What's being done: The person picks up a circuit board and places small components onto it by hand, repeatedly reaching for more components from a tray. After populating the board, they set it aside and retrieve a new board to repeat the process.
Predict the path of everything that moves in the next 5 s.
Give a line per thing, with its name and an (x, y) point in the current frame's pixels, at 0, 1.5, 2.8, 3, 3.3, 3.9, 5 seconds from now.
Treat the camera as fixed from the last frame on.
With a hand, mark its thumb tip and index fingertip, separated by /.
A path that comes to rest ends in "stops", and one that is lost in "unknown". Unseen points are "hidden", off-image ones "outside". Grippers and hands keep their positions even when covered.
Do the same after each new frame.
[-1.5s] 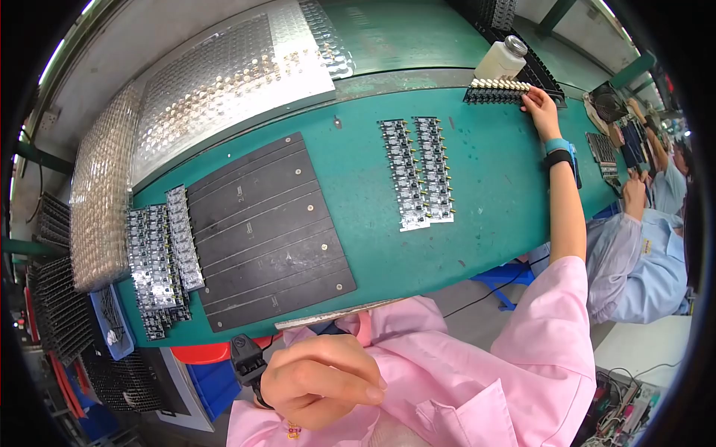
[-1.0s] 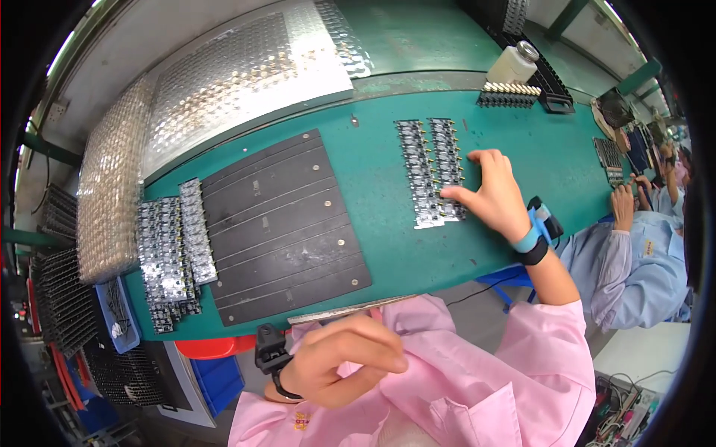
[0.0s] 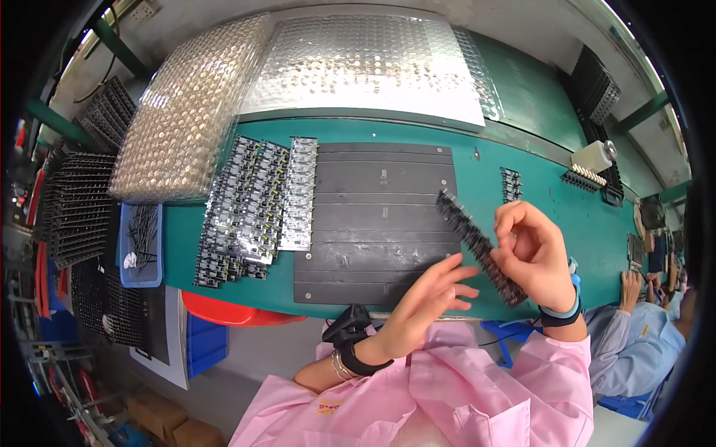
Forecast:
black circuit board strip: (481, 246) (258, 255) (345, 359) (343, 359) (339, 359) (315, 351) (263, 301)
small round metal component: hidden hidden (424, 266) (429, 269) (430, 273) (413, 268) (345, 246)
left hand: (450, 290)/(460, 259) (355, 291)/(337, 262) (393, 307)/(386, 294) (398, 311)/(394, 299) (400, 312)/(398, 298) (389, 302)/(389, 288) (327, 279)/(331, 274)
right hand: (498, 257)/(502, 233) (399, 73)/(395, 71) (423, 280)/(422, 258) (431, 282)/(426, 259) (431, 287)/(431, 265) (418, 276)/(415, 247) unknown

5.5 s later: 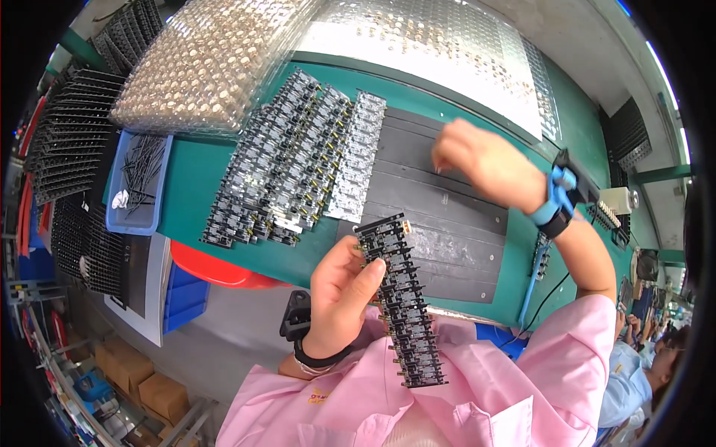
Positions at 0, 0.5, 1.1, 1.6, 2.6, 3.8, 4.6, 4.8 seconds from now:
black circuit board strip: (403, 304) (413, 315) (431, 313) (437, 318) (424, 312) (393, 292) (388, 290) (405, 298)
small round metal component: (406, 226) (419, 238) (441, 237) (452, 246) (423, 233) (380, 215) (371, 213) (396, 219)
small round metal component: hidden (438, 191) (452, 262) (459, 269) (431, 255) (390, 231) (381, 231) (405, 238)
small round metal component: hidden hidden hidden hidden hidden (402, 228) (427, 241) (451, 230)
left hand: (381, 258)/(384, 250) (388, 274)/(394, 260) (411, 274)/(415, 262) (425, 281)/(432, 265) (402, 270)/(405, 261) (371, 250)/(375, 240) (352, 249)/(355, 239) (375, 253)/(378, 246)
right hand: (459, 166)/(450, 161) (447, 198)/(447, 186) (460, 263)/(468, 239) (465, 257)/(458, 225) (425, 45)/(419, 41) (437, 196)/(426, 186) (427, 255)/(426, 239) (454, 229)/(439, 222)

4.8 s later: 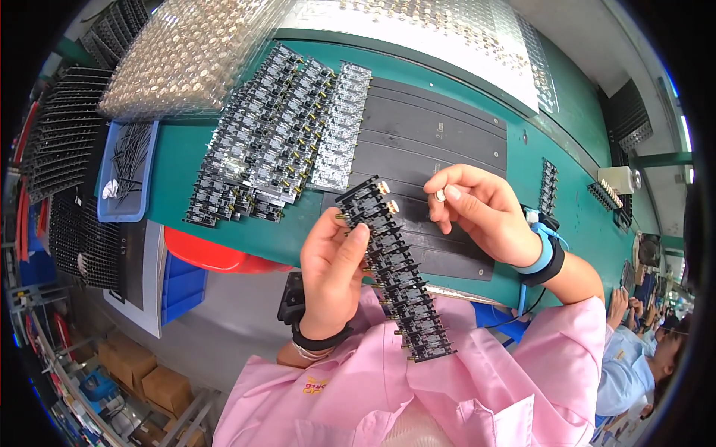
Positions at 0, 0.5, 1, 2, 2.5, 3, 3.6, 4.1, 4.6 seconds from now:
black circuit board strip: (395, 272) (420, 277) (417, 269) (415, 256) (413, 259) (415, 260) (417, 259) (420, 266) (424, 265)
small round metal component: (383, 187) (418, 196) (415, 193) (405, 183) (406, 185) (408, 186) (411, 184) (415, 188) (418, 189)
small round metal component: (393, 207) (426, 217) (424, 212) (416, 202) (417, 203) (419, 204) (421, 204) (424, 208) (427, 208)
small round metal component: (441, 194) (447, 201) (435, 233) (425, 222) (422, 224) (426, 225) (425, 223) (428, 229) (430, 230)
left hand: (360, 223)/(364, 216) (392, 233)/(394, 227) (391, 231)/(392, 222) (388, 228)/(387, 217) (388, 230)/(387, 220) (393, 232)/(389, 222) (394, 231)/(390, 220) (393, 232)/(392, 221) (397, 233)/(396, 222)
right hand: (446, 196)/(430, 190) (453, 195)/(431, 202) (443, 220)/(427, 235) (430, 213)/(423, 224) (435, 210)/(425, 217) (434, 211)/(427, 220) (437, 211)/(428, 220) (439, 216)/(434, 221) (436, 217)/(430, 235)

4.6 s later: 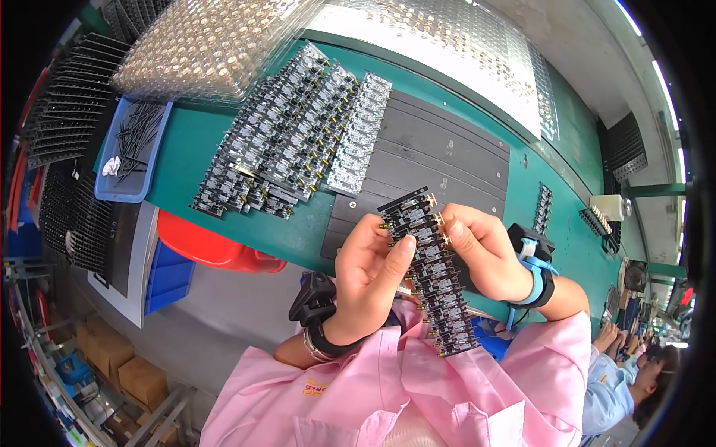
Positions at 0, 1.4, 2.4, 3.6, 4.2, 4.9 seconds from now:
black circuit board strip: (432, 272) (390, 267) (414, 277) (433, 273) (437, 274) (416, 279)
small round metal component: (432, 200) (368, 186) (396, 196) (426, 197) (432, 201) (392, 196)
small round metal component: (439, 219) (381, 205) (408, 216) (435, 217) (440, 221) (406, 219)
small round metal component: (446, 238) (395, 225) (421, 236) (445, 237) (449, 241) (418, 239)
small round metal component: hidden hidden (454, 197) (456, 252) (460, 257) (430, 259)
left hand: (409, 240)/(408, 230) (344, 231)/(358, 200) (374, 242)/(381, 212) (404, 242)/(406, 225) (406, 242)/(410, 225) (376, 242)/(385, 205)
right hand: (447, 228)/(438, 244) (423, 26)/(420, 25) (459, 199)/(450, 197) (466, 254)/(462, 243) (468, 267)/(472, 257) (523, 119)/(529, 105)

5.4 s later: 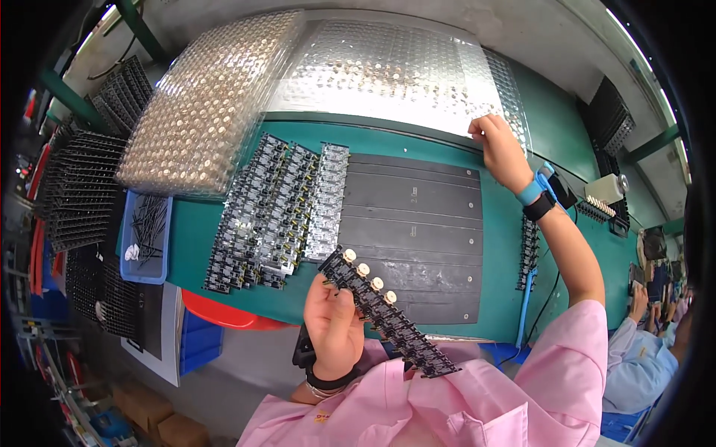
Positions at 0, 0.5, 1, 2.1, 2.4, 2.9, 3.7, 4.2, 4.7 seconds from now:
black circuit board strip: (384, 315) (390, 321) (407, 317) (422, 317) (425, 318) (429, 319) (423, 320) (403, 323) (398, 321)
clear plastic component tray: (397, 76) (405, 104) (397, 102) stops
small round metal component: (349, 256) (349, 258) (371, 254) (391, 248) (393, 248) (405, 250) (396, 253) (364, 255) (359, 254)
small round metal component: (364, 269) (363, 273) (383, 269) (405, 264) (408, 263) (419, 266) (410, 269) (378, 269) (373, 268)
small round metal component: (377, 283) (376, 286) (396, 285) (421, 279) (423, 279) (432, 282) (423, 285) (393, 284) (388, 283)
small round metal component: (390, 296) (389, 301) (409, 299) (435, 296) (437, 295) (444, 297) (436, 300) (406, 298) (402, 297)
small round metal component: hidden hidden hidden (466, 300) (460, 310) (456, 308) (447, 315) (419, 311) (415, 310)
left hand: (339, 291)/(343, 267) (350, 294)/(350, 263) (367, 290)/(365, 259) (376, 295)/(387, 274) (382, 294)/(387, 277) (391, 294)/(396, 278) (387, 297)/(391, 278) (357, 298)/(359, 274) (352, 296)/(353, 284)
right hand: (482, 138)/(477, 131) (522, 145)/(521, 137) (518, 159)/(527, 161) (474, 296)/(461, 296) (466, 306)/(456, 309) (461, 304)/(454, 305) (484, 245)/(479, 239) (514, 150)/(527, 155) (512, 147)/(524, 149)

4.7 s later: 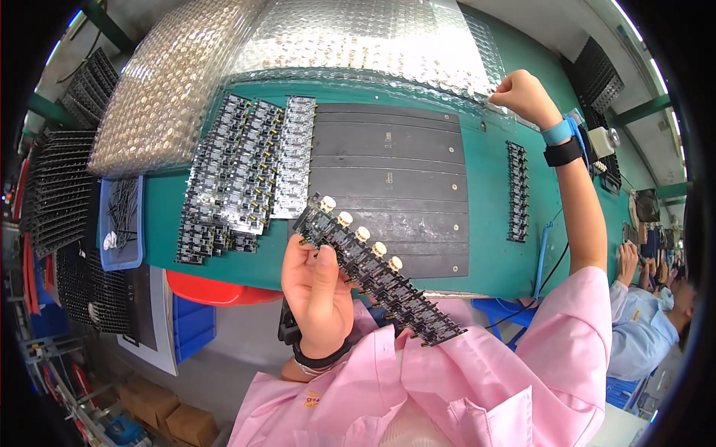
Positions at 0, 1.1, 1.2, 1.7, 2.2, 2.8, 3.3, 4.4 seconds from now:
black circuit board strip: (377, 276) (382, 275) (382, 275) (398, 263) (394, 261) (396, 259) (380, 266) (376, 263)
small round metal component: (328, 203) (341, 204) (342, 204) (354, 188) (350, 190) (360, 188) (328, 196) (327, 196)
small round metal component: (345, 218) (359, 220) (359, 220) (372, 204) (369, 204) (377, 204) (345, 210) (345, 210)
small round metal component: (362, 234) (375, 236) (377, 236) (391, 220) (387, 219) (393, 218) (363, 224) (363, 224)
small round metal component: (379, 248) (391, 251) (393, 251) (408, 235) (404, 234) (408, 233) (381, 237) (380, 237)
small round metal component: (396, 263) (406, 267) (407, 267) (425, 250) (421, 248) (422, 247) (398, 250) (398, 249)
small round metal component: (491, 97) (430, 189) (432, 194) (446, 241) (441, 260) (436, 260) (414, 263) (413, 261)
left hand: (323, 251)/(323, 238) (334, 254)/(336, 236) (336, 253)/(338, 236) (350, 240)/(353, 223) (346, 238)/(350, 226) (349, 240)/(353, 226) (326, 242)/(326, 231) (323, 243)/(321, 230)
right hand: (493, 95)/(506, 98) (439, 194)/(439, 184) (441, 196)/(438, 188) (453, 237)/(444, 237) (448, 267)/(442, 255) (444, 269)/(437, 253) (493, 96)/(491, 93) (466, 133)/(462, 131)

